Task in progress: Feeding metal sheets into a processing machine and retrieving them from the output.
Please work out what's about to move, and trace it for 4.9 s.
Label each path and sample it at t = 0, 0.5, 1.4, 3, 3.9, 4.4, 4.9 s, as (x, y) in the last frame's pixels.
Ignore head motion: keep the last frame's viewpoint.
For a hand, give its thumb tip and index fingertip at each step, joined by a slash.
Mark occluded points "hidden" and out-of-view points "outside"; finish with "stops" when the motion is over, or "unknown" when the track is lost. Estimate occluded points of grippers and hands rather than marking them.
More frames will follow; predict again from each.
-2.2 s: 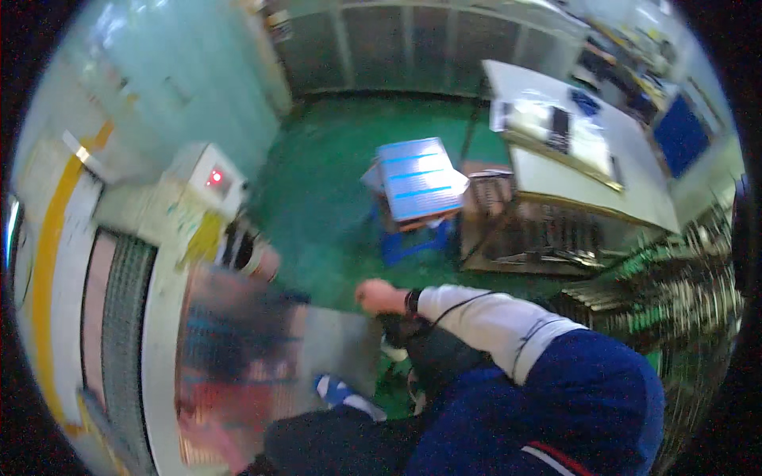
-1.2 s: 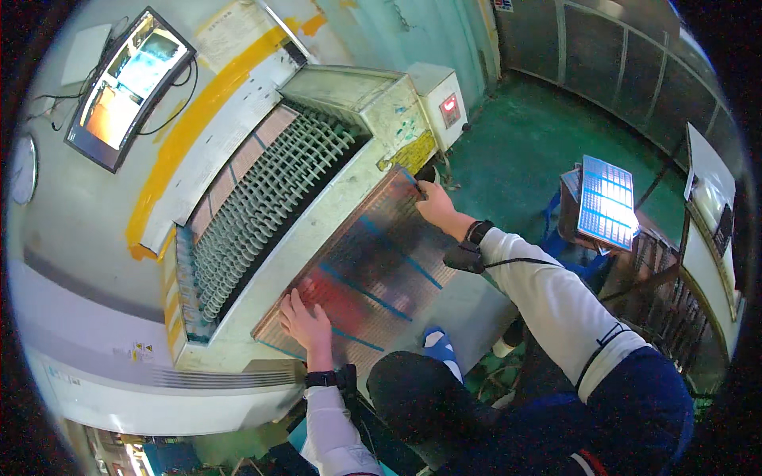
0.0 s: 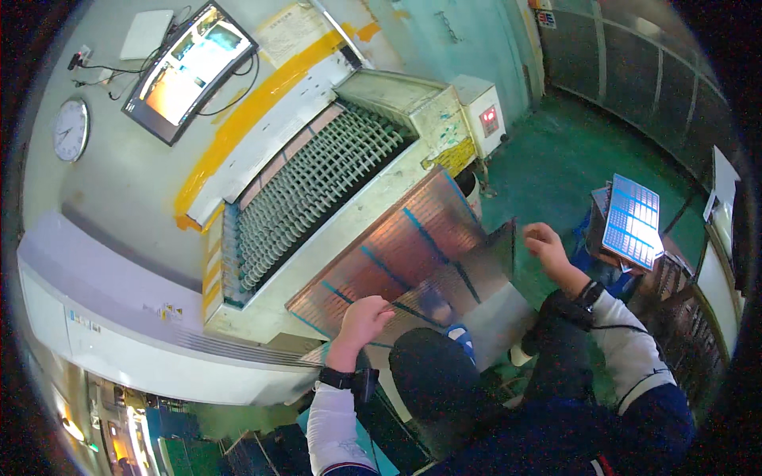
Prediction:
copper sheet with blue stripes: (438, 297) (263, 190) (320, 190) (323, 159) stops
copper sheet with blue stripes: (383, 256) (383, 256) (383, 256) (383, 256) (383, 256) (383, 256) (415, 270)
left hand: (391, 315)/(385, 309) (238, 298)/(239, 291) (291, 250)/(297, 248) (319, 277)/(315, 273) (308, 308)/(299, 306) (298, 317)/(291, 317) (288, 335)/(288, 334)
right hand: (527, 244)/(526, 236) (551, 296)/(552, 296) (555, 294)/(555, 295) (546, 298)/(545, 298) (546, 297)/(544, 298) (545, 299)/(542, 297) (550, 299)/(549, 297)

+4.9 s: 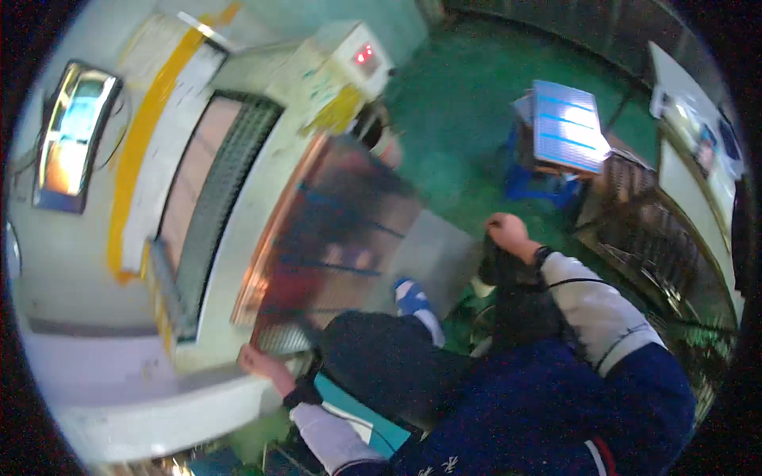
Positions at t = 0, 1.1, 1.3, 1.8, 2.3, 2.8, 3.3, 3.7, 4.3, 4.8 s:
copper sheet with blue stripes: (327, 248) (337, 248) (300, 206) (203, 219) (205, 229) (206, 227) (198, 223) (207, 202) (203, 187) (203, 187)
left hand: (247, 348)/(247, 347) (303, 285)/(296, 282) (246, 302)/(244, 298) (203, 318)/(204, 309) (220, 297)/(223, 295) (220, 274)/(226, 274) (217, 258)/(223, 259) (227, 256)/(235, 251) (242, 302)/(239, 300) (244, 321)/(242, 322)
right hand: (490, 228)/(490, 226) (492, 226)/(491, 224) (491, 225)/(490, 224) (491, 226)/(492, 226) (490, 224)/(490, 223) (491, 224)/(491, 223) (493, 226)/(493, 225) (490, 230)/(491, 229) (418, 194)/(417, 183) (355, 170)/(353, 148)

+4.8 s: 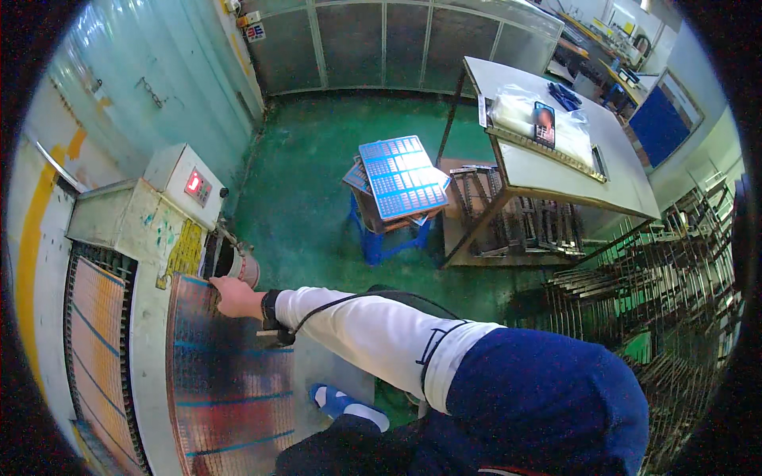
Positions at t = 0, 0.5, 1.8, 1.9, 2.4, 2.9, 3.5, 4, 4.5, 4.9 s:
copper sheet with blue stripes: (231, 378) (233, 383) (287, 374) (291, 374) (179, 344) (115, 345) (120, 411) (121, 412) (132, 388) (117, 362)
left hand: outside outside (250, 440)/(234, 435) (258, 441)/(245, 434) (150, 429)/(140, 421) outside/(139, 471) (161, 457)/(163, 459) (153, 435)/(155, 434) (176, 423)/(170, 426) (146, 432)/(146, 424)
right hand: (223, 304)/(213, 281) (237, 305)/(228, 291) (342, 318)/(345, 307) (367, 324)/(366, 311) (376, 324)/(371, 315) (377, 322)/(376, 313) (378, 320)/(371, 307) (377, 318)/(373, 308) (378, 323)/(376, 314) (375, 324)/(371, 316)

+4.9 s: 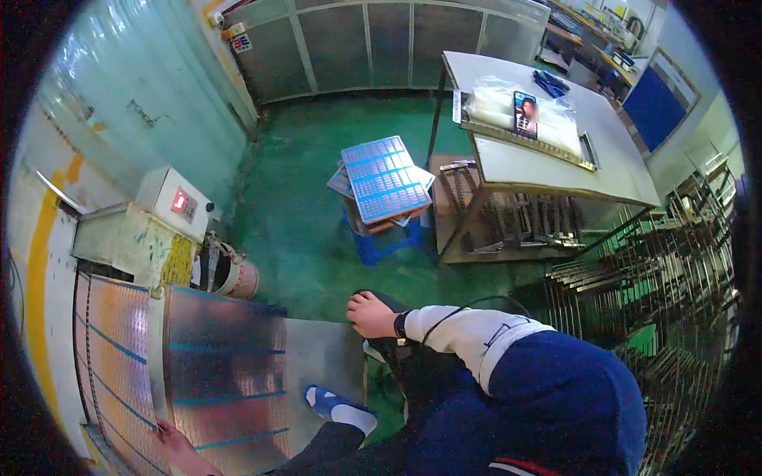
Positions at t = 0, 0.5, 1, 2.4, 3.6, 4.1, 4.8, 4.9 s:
copper sheet with blue stripes: (121, 367) (117, 364) (114, 363) (92, 360) stops
copper sheet with blue stripes: (227, 378) (227, 378) (227, 378) (226, 379) (229, 383) (233, 399) (263, 402) (261, 403)
left hand: (150, 431)/(150, 423) (145, 429)/(145, 421) (144, 427)/(144, 417) (327, 402)/(315, 395) (325, 402)/(306, 395) (315, 419)/(292, 414) outside outside
right hand: (358, 326)/(354, 318) (358, 326)/(353, 317) (356, 326)/(353, 317) (193, 313)/(195, 287) (210, 309)/(209, 289) (186, 380)/(159, 347) (234, 422)/(228, 419) (232, 422)/(226, 418)

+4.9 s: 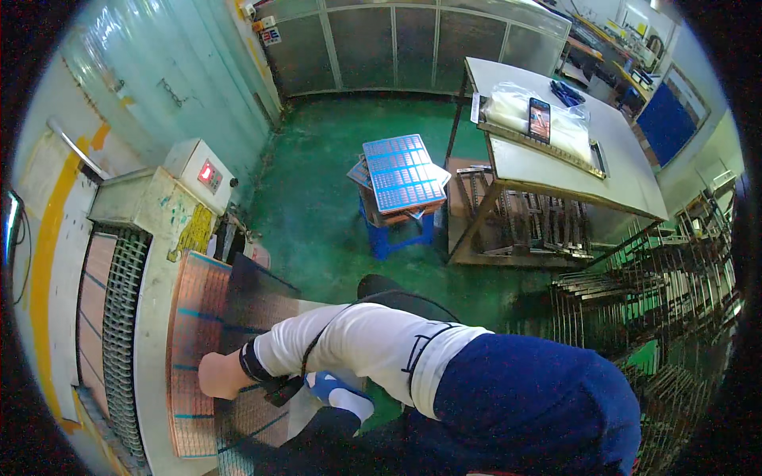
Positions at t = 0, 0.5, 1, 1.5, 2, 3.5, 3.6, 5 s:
copper sheet with blue stripes: (262, 375) (260, 371) (136, 384) (133, 368) (151, 358) (87, 321) stops
copper sheet with blue stripes: (195, 345) (195, 345) (195, 345) (195, 345) (195, 345) (215, 352) (215, 352) (246, 405)
left hand: outside (110, 445)/(99, 434) (240, 471)/(256, 439) (280, 458)/(277, 430) (284, 444)/(274, 415) (158, 399)/(166, 392) (157, 399)/(166, 392) (307, 424)/(303, 399)
right hand: (230, 391)/(224, 387) (234, 389)/(229, 385) (141, 344)/(147, 338) (181, 394)/(187, 391) (170, 379)/(169, 377) (214, 257)/(212, 244) (214, 260)/(211, 247) (232, 395)/(230, 389)

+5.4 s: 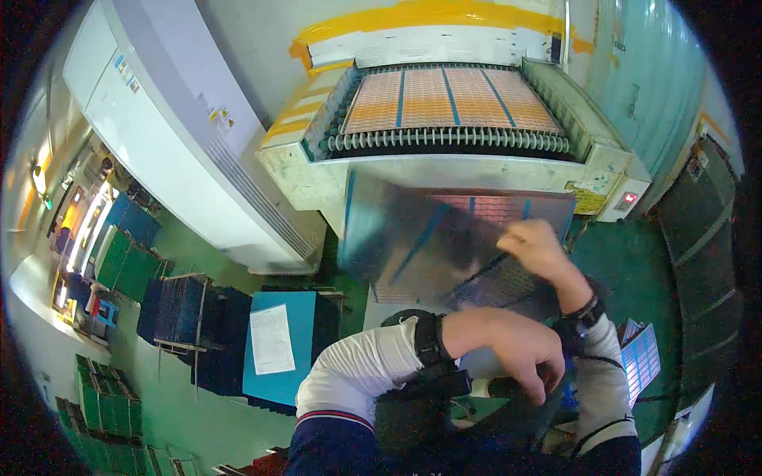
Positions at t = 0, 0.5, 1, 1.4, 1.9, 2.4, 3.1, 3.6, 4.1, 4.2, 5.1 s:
copper sheet with blue stripes: (441, 244) (479, 127) (463, 183) (463, 183) (462, 173) (460, 158) (460, 142) (474, 132) (491, 134) stops
left hand: (537, 401)/(543, 389) (535, 407)/(542, 394) (526, 416)/(536, 402) (523, 417)/(537, 402) (525, 416)/(540, 400) (523, 416)/(537, 401) (529, 403)/(553, 384) (535, 384)/(561, 368) (525, 373)/(553, 357) (529, 367)/(555, 351) (541, 354)/(555, 336)
right hand: (502, 243)/(514, 245) (535, 213)/(527, 202) (503, 253)/(495, 253) (499, 252)/(492, 255) (498, 234)/(492, 240) (497, 211)/(488, 216) (485, 187)/(476, 188) (470, 168)/(464, 167) (573, 214)/(570, 219) (607, 222)/(608, 224) (615, 226)/(618, 226)

